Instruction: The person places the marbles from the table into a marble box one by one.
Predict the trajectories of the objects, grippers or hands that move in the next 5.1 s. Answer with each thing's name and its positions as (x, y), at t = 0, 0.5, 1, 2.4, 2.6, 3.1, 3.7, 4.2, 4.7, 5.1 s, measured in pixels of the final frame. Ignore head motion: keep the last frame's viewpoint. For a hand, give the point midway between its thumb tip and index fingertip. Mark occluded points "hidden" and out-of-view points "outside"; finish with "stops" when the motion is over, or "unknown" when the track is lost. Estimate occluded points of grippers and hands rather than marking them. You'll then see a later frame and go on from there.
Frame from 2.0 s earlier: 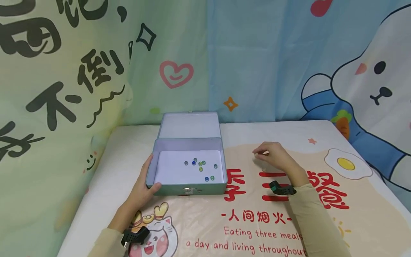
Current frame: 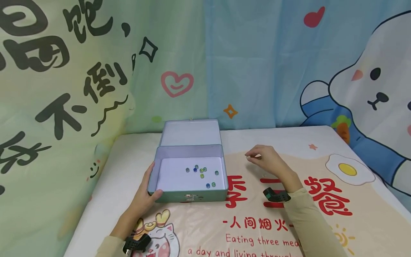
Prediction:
yellow-green glass marble: (249, 157) (249, 158) (247, 157) (234, 156) (230, 155) (223, 157) (214, 159) (203, 158) (197, 157) (193, 157)
right hand: (250, 157) (251, 157) (250, 157) (236, 156) (233, 156) (226, 159) (218, 161) (208, 160) (201, 159) (197, 159)

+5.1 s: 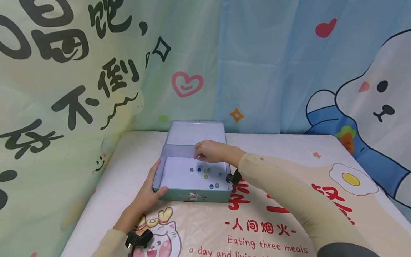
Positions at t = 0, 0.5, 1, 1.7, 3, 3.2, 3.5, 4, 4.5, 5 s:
yellow-green glass marble: (199, 157) (197, 159) (197, 162) (195, 166) (199, 170) stops
right hand: (203, 159) (201, 160) (201, 162) (198, 165) (199, 162) (200, 160) (204, 158) (225, 155) (245, 150) (256, 154)

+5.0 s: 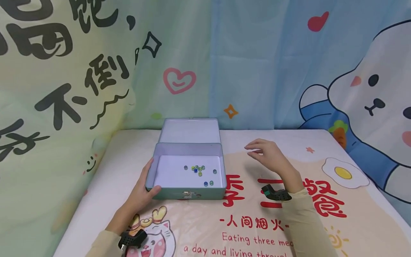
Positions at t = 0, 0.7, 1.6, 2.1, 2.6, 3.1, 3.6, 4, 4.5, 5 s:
right hand: (250, 151) (261, 160) (264, 167) (263, 171) (263, 174) (263, 175) (263, 175) (263, 175) (260, 173) (256, 168)

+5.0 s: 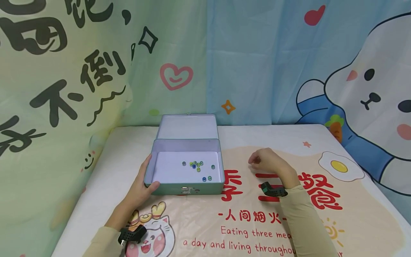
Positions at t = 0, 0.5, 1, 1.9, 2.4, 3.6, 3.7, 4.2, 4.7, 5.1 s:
pale glass marble: (250, 164) (248, 161) (244, 158) (231, 158) (223, 161) (200, 157) (197, 156) (191, 155) (185, 153) (187, 155)
right hand: (254, 164) (251, 160) (246, 159) (234, 159) (226, 160) (204, 159) (201, 159) (195, 156) (190, 154) (191, 156)

